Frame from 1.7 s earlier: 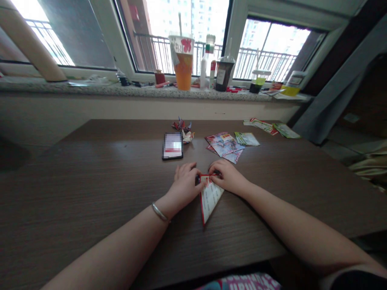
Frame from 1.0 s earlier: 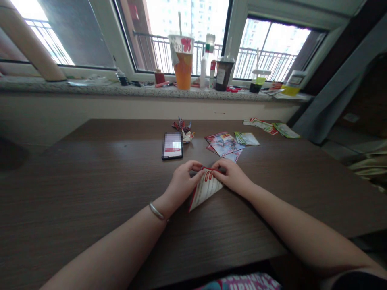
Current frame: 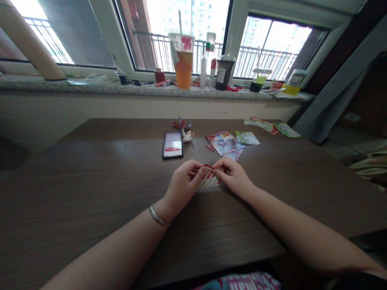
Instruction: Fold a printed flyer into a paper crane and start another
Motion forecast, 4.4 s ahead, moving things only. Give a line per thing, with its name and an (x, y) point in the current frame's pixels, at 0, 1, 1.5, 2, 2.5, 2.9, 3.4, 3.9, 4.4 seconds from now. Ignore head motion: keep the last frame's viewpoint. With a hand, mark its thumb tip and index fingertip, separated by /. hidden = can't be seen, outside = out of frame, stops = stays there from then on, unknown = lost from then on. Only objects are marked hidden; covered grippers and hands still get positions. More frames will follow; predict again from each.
red-edged printed flyer: (207, 180) (204, 172) (206, 177) (215, 175) (219, 172) (218, 173) (218, 173) (221, 167) (222, 168)
left hand: (206, 169)/(205, 172) (195, 162)/(197, 163) (201, 166)/(201, 169) (203, 169)/(201, 163) (202, 168)/(205, 166) (203, 168)/(203, 167) (204, 169)/(205, 168) (204, 165)/(200, 164) (202, 164)/(199, 161)
right hand: (213, 171)/(213, 172) (217, 169)/(218, 168) (216, 171)/(214, 170) (220, 164)/(220, 165) (223, 160)/(226, 160) (223, 159)/(224, 162) (222, 160)/(223, 161) (229, 157)/(229, 158) (225, 159)/(226, 161)

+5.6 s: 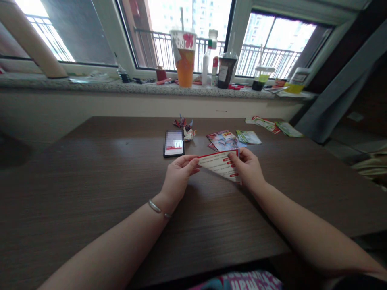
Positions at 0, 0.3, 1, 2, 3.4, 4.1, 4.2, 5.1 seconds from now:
red-edged printed flyer: (223, 164) (223, 165) (224, 170) (216, 171) (212, 175) (212, 175) (212, 175) (209, 169)
left hand: (200, 158)/(199, 158) (199, 158)/(198, 158) (204, 167)/(202, 167) (206, 168)/(203, 169) (202, 172)/(205, 171) (207, 178)/(210, 168) (207, 178)/(211, 166) (204, 175)/(204, 161)
right hand: (228, 154)/(230, 158) (228, 154)/(229, 157) (224, 158)/(226, 162) (221, 162)/(222, 164) (218, 166)/(218, 167) (216, 166)/(217, 164) (215, 166)/(217, 163) (210, 178)/(208, 179)

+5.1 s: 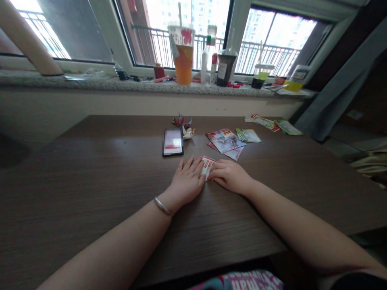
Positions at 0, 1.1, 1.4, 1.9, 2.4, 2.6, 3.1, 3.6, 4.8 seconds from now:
right hand: (211, 179)/(209, 180) (220, 178)/(216, 181) (229, 175)/(224, 179) (239, 172)/(235, 175) (241, 165)/(237, 167) (225, 176)/(219, 178) (221, 175)/(216, 176) (220, 175)/(216, 177) (230, 169)/(229, 172)

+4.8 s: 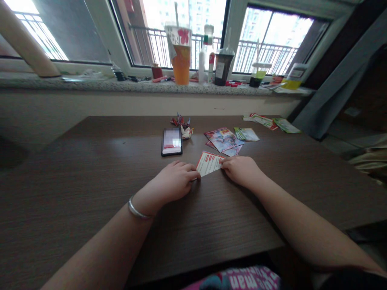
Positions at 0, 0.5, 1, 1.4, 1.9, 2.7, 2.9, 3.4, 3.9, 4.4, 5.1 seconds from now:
red-edged printed flyer: (208, 164) (209, 164) (209, 165) (205, 165) (203, 166) (202, 170) (202, 176) (205, 184) (203, 177) stops
left hand: (191, 182)/(200, 180) (182, 181)/(194, 184) (186, 178)/(189, 184) (198, 180)/(206, 170) (198, 183)/(204, 169) (197, 190)/(202, 181) (199, 191)/(206, 175) (200, 192)/(205, 171) (201, 188)/(201, 165) (201, 188)/(204, 169) (201, 181)/(202, 156)
right hand: (226, 167)/(224, 171) (227, 167)/(226, 171) (227, 167)/(226, 171) (221, 169)/(218, 168) (213, 175)/(211, 174) (221, 162)/(222, 160) (220, 164)/(218, 160) (219, 166)/(216, 160) (214, 190)/(209, 175) (215, 180)/(210, 170) (217, 175)/(217, 172)

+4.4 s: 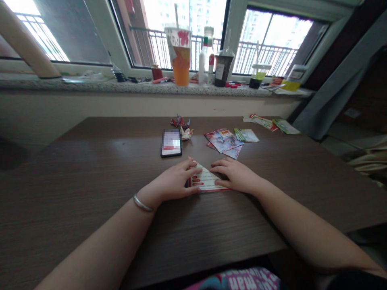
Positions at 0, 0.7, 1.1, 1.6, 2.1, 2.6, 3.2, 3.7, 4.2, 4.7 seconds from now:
red-edged printed flyer: (204, 180) (204, 178) (207, 170) (210, 170) (205, 172) (206, 173) (206, 169) (205, 169) (207, 172) (206, 175)
left hand: (200, 191)/(203, 171) (200, 184)/(202, 159) (199, 183)/(193, 153) (198, 180)/(208, 174) (201, 195)/(201, 175) (202, 191)/(206, 170) (201, 178)/(207, 169) (198, 175)/(205, 167) (199, 177)/(198, 175) (200, 178)/(204, 178)
right hand: (215, 182)/(209, 172) (217, 178)/(216, 175) (220, 168)/(220, 163) (223, 168)/(218, 161) (219, 176)/(207, 169) (220, 184)/(207, 176) (221, 181)/(211, 178) (217, 172)/(215, 176) (218, 166)/(218, 169) (214, 166)/(215, 169)

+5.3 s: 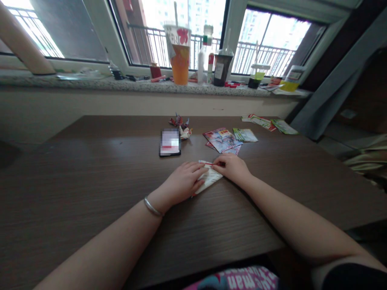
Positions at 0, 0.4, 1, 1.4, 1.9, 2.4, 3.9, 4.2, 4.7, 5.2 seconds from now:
red-edged printed flyer: (207, 175) (207, 175) (203, 182) (202, 182) (201, 184) (201, 175) (201, 172) (201, 171) (199, 171) (198, 170)
left hand: (205, 181)/(209, 171) (205, 180)/(209, 171) (202, 178)/(201, 168) (200, 175)/(199, 167) (197, 172)/(197, 168) (201, 166)/(201, 161) (199, 162)/(199, 164) (197, 161)/(199, 158) (195, 159)/(196, 158) (193, 158)/(195, 155)
right hand: (212, 166)/(215, 167) (215, 167)/(213, 166) (213, 175)/(207, 170) (211, 175)/(206, 170) (211, 176)/(207, 172) (214, 169)/(211, 169) (213, 166)/(213, 166) (214, 167)/(212, 167) (216, 164)/(214, 162) (217, 163)/(217, 161)

